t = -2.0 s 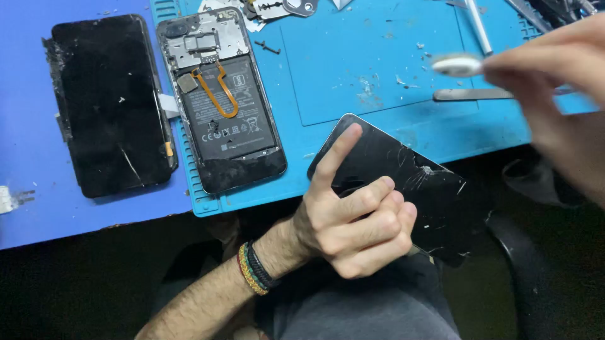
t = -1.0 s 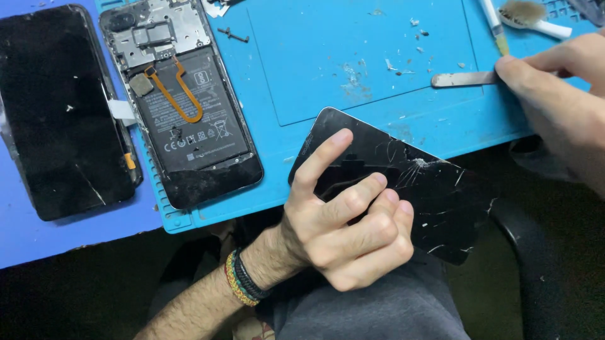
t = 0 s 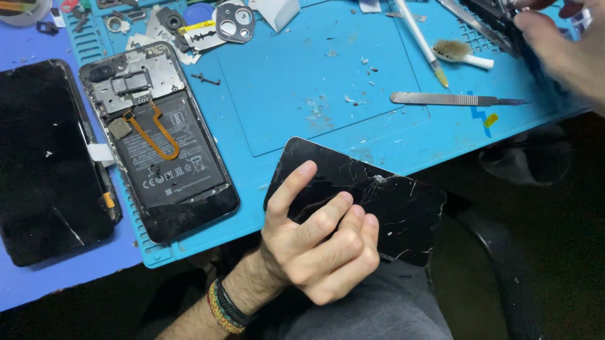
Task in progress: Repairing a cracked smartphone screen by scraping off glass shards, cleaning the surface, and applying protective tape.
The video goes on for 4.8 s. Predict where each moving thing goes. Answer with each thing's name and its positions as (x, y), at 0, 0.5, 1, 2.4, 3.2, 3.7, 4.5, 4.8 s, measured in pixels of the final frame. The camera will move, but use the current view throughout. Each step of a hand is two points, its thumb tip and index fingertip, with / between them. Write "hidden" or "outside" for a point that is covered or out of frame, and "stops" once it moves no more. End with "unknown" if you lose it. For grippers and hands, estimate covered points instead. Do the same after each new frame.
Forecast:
cracked black phone screen panel: (355, 199) (356, 200) (356, 201) (362, 216) stops
metal flat-tipped spudger: hidden hidden (495, 112) (460, 136) (455, 135) (445, 125) (448, 122) (463, 136)
left hand: (365, 213)/(354, 242) (364, 215)/(356, 243) (367, 216)/(359, 241) (358, 280)/(362, 261) (349, 261)/(356, 270) (347, 260)/(353, 272) (359, 240)/(359, 265) (356, 237)/(359, 261)

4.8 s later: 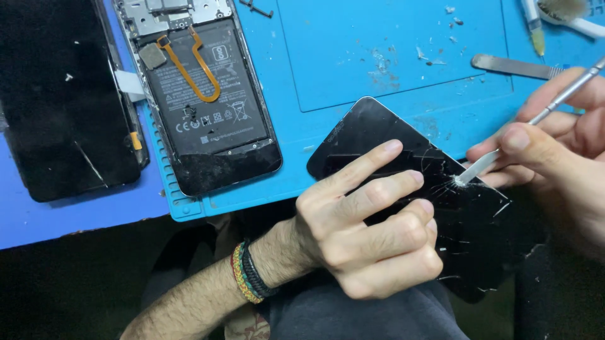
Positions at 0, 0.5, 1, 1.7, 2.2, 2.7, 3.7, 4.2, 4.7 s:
cracked black phone screen panel: (427, 197) (423, 197) (423, 196) (421, 195) (419, 191) (416, 190) (417, 195) stops
metal flat-tipped spudger: (541, 117) (543, 135) (540, 134) (538, 135) (541, 138) (535, 139) stops
right hand: (505, 130)/(513, 112) (512, 137)/(519, 120) (517, 133)/(527, 128) (515, 130)/(521, 134) (510, 127)/(485, 155) (514, 126)/(516, 126) (507, 129)/(520, 121) (499, 130)/(502, 131) (499, 131)/(516, 127)

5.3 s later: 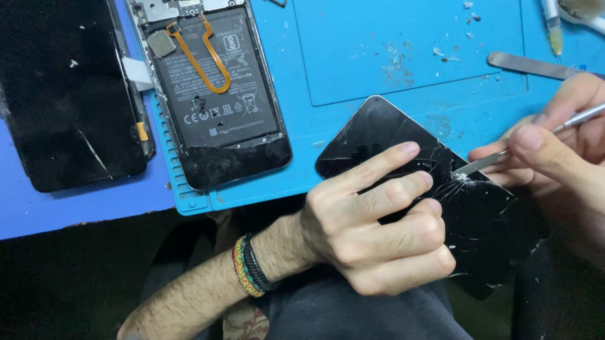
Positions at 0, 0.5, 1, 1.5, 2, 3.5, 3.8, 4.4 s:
metal flat-tipped spudger: (545, 135) (558, 129) (542, 128) (551, 132) (543, 110) (540, 114) (537, 112) (539, 96)
left hand: (440, 224)/(416, 246) (437, 218)/(420, 242) (439, 223)/(424, 241) (433, 221)/(419, 244) (434, 222)/(421, 244) (428, 220)/(411, 253) (431, 226)/(414, 254) (433, 225)/(420, 246)
right hand: (516, 127)/(525, 122) (537, 112)/(526, 108) (504, 137)/(524, 124) (536, 122)/(542, 104) (498, 127)/(524, 112) (488, 140)/(515, 127) (482, 145)/(509, 134) (516, 92)/(524, 90)

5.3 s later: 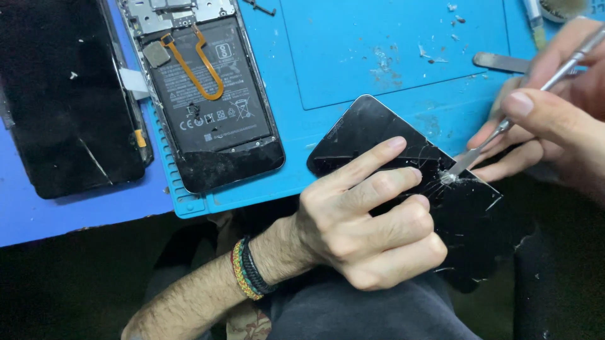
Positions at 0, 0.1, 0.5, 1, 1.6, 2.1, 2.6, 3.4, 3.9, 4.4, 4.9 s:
cracked black phone screen panel: (421, 192) (419, 190) (414, 186) (425, 197) (427, 206) (425, 203) (430, 206) (406, 166) (402, 170) stops
metal flat-tipped spudger: (533, 97) (538, 112) (538, 153) (537, 83) (520, 87) (518, 93) (504, 89) (496, 74) (503, 78) (498, 83) (504, 82)
left hand: (422, 212)/(407, 242) (426, 209)/(405, 241) (424, 205)/(409, 235) (422, 220)/(409, 242) (418, 223)/(406, 249) (413, 225)/(406, 250) (419, 219)/(408, 248) (432, 186)/(421, 200) (410, 198)/(421, 208) (411, 197)/(420, 216) (399, 192)/(417, 215)
right hand: (508, 92)/(517, 76) (528, 96)/(533, 80) (538, 133)/(479, 162) (522, 74)/(525, 64) (492, 106)/(499, 99) (485, 108)/(495, 110) (475, 108)/(488, 112) (483, 70)/(483, 75) (478, 92)/(487, 94) (471, 101)/(481, 103) (477, 92)/(484, 98)

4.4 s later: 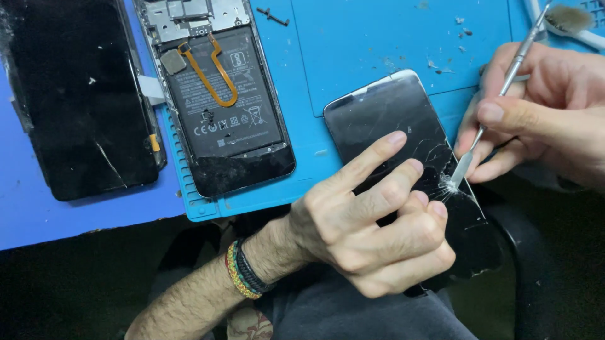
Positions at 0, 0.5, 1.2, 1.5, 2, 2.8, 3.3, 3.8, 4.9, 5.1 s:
metal flat-tipped spudger: (503, 93) (509, 93) (523, 89) (509, 91) (509, 91) (518, 95) (505, 161) (539, 116) (516, 105) (515, 106)
left hand: (422, 206)/(429, 224) (410, 201)/(426, 223) (426, 207)/(427, 229) (414, 195)/(420, 234) (421, 201)/(423, 230) (413, 199)/(425, 226) (418, 193)/(425, 220) (408, 187)/(420, 223) (427, 217)/(426, 228) (426, 214)/(422, 230)
right hand: (476, 111)/(486, 113) (483, 103)/(489, 108) (487, 94)/(502, 86) (484, 97)/(495, 96) (485, 99)/(494, 93) (486, 110)/(495, 112) (512, 151)/(481, 167) (533, 93)/(504, 116) (485, 122)/(491, 122) (482, 124)/(490, 127)

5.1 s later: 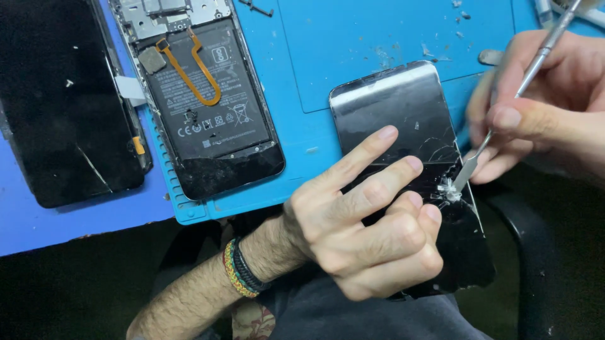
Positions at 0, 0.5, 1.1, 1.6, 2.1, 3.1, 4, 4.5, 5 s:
cracked black phone screen panel: (413, 180) (411, 176) (407, 174) (409, 173) (406, 171) (404, 167) (401, 168) (404, 171) (405, 172)
metal flat-tipped spudger: (520, 93) (521, 85) (530, 88) (530, 86) (538, 97) (548, 114) (541, 110) (536, 100) hidden
left hand: (423, 213)/(420, 229) (421, 207)/(421, 226) (417, 208)/(414, 231) (417, 207)/(416, 226) (417, 205)/(417, 223) (415, 208)/(421, 216) (412, 201)/(417, 219) (409, 196)/(412, 225) (419, 199)/(417, 219)
right hand: (484, 113)/(493, 116) (495, 98)/(501, 98) (509, 92)/(513, 84) (511, 90)/(514, 77) (515, 99)/(523, 77) (539, 95)/(541, 85) (530, 96)/(528, 91) (514, 103)/(515, 109) (564, 89)/(531, 104)

